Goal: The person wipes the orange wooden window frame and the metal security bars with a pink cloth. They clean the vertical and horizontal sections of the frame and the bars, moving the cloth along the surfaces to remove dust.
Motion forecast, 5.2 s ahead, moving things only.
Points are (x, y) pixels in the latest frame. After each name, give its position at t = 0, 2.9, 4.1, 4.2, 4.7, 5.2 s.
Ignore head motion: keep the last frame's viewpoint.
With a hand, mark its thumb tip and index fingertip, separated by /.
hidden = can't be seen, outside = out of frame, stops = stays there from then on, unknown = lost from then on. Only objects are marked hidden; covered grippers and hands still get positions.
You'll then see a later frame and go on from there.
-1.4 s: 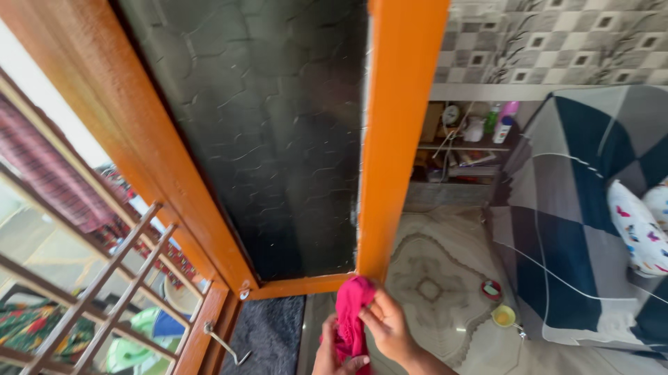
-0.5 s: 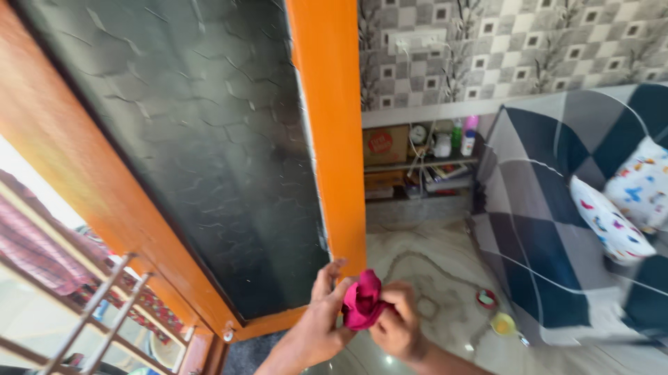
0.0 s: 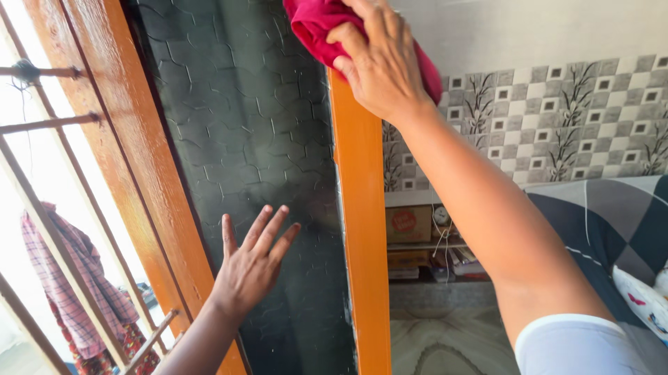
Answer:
pink cloth: (339, 31) outside (221, 308) (213, 258) outside outside
left hand: (274, 256)/(297, 221) (217, 140)/(122, 112) (144, 316)/(46, 302) (159, 303)/(75, 281) (220, 207)/(172, 163) (226, 219)/(171, 174)
right hand: (336, 59)/(336, 33) outside (225, 315)/(197, 321) (222, 279)/(199, 267) (230, 6)/outside outside

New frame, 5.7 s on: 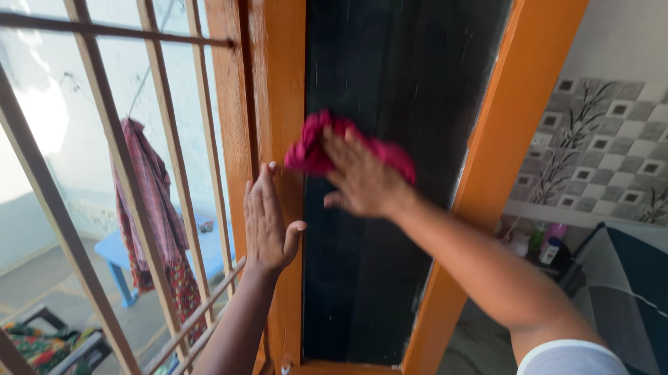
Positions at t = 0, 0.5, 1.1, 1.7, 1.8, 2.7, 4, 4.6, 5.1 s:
pink cloth: (339, 148) (317, 308) outside outside outside outside hidden hidden hidden
left hand: (306, 224)/(266, 167) (298, 256)/(256, 202) outside unknown
right hand: (323, 203)/(321, 158) (319, 327)/(317, 320) outside outside outside outside unknown

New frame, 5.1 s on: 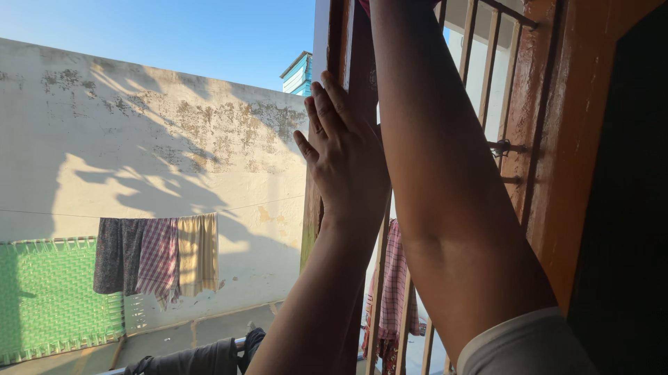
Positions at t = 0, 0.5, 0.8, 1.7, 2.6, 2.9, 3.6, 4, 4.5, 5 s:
pink cloth: (390, 46) (390, 115) (387, 189) outside (372, 260) (356, 226) (338, 320) outside (404, 275) (388, 268)
left hand: (377, 114)/(321, 75) (354, 212)/(309, 174) outside/(293, 350) outside (341, 276)/(326, 242) (321, 285)/(326, 254) (314, 299)/(332, 273) (325, 277)/(338, 256) (334, 283)/(338, 238) (348, 295)/(341, 257)

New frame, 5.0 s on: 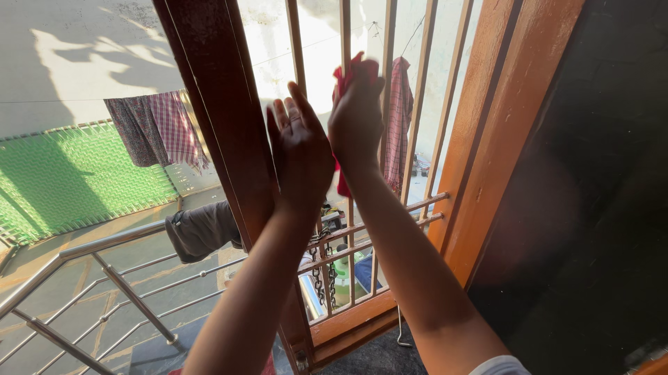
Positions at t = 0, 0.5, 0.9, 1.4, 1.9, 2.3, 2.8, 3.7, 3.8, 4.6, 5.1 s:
pink cloth: (350, 94) (352, 218) (386, 254) (386, 65) (388, 67) (385, 79) (376, 190) (448, 188) (469, 127) (426, 90) (418, 180)
left hand: (313, 125)/(294, 86) (314, 151)/(320, 158) (316, 151)/(316, 151) (327, 150)/(315, 146) (321, 158)/(313, 149) (320, 159)/(314, 148) (319, 156)/(313, 142) (350, 152)/(322, 131) (382, 158)/(358, 130) (396, 131)/(388, 113) (398, 131)/(401, 116)
right hand: (341, 76)/(355, 66) (352, 211)/(360, 198) (381, 237)/(386, 231) outside (411, 13)/(399, 4) (391, 13)/(385, 26) (377, 166)/(375, 171) (460, 163)/(466, 168) (459, 105)/(469, 104) (434, 35)/(427, 35) (412, 159)/(412, 158)

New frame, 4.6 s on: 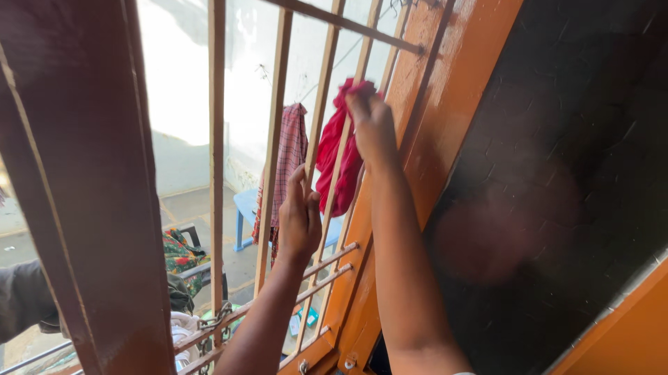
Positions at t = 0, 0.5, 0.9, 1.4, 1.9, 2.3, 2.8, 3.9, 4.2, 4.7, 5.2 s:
pink cloth: (342, 146) (335, 239) (330, 262) (375, 245) (383, 179) (367, 241) (552, 264) outside outside (365, 203) (361, 155)
left hand: (313, 188)/(303, 167) (316, 190)/(317, 172) (318, 190)/(318, 170) (322, 191)/(321, 176) (324, 197)/(323, 181) (329, 207)/(320, 186) (402, 318)/(393, 298) outside (516, 204)/(510, 188) (323, 163)/(309, 121) (315, 168)/(299, 133)
right hand: (351, 92)/(342, 91) (328, 216)/(328, 214) (316, 258)/(324, 252) (388, 232)/(392, 223) (399, 57)/(407, 64) (392, 167)/(399, 168) (629, 241)/(626, 232) outside outside (396, 123)/(433, 86) (373, 75)/(398, 60)

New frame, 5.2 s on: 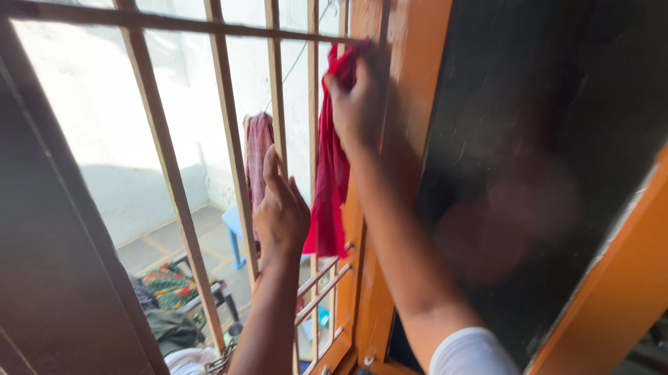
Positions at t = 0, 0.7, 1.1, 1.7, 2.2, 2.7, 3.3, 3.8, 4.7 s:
pink cloth: (332, 156) (326, 232) (329, 269) (404, 143) (404, 149) (382, 205) (361, 266) (351, 294) (351, 359)
left hand: (290, 179)/(265, 149) (289, 183)/(272, 160) (290, 178)/(274, 159) (302, 180)/(286, 163) (306, 186)/(292, 169) (306, 191)/(291, 171) (306, 194)/(297, 180) (300, 196)/(292, 182) (347, 371)/(360, 354)
right hand: (328, 76)/(349, 57) (326, 202)/(336, 194) (346, 256)/(343, 242) (364, 110)/(373, 70) (355, 113)/(365, 73) (356, 188)/(363, 164) (343, 258)/(350, 244) (342, 298)/(346, 274) (327, 365)/(324, 344)

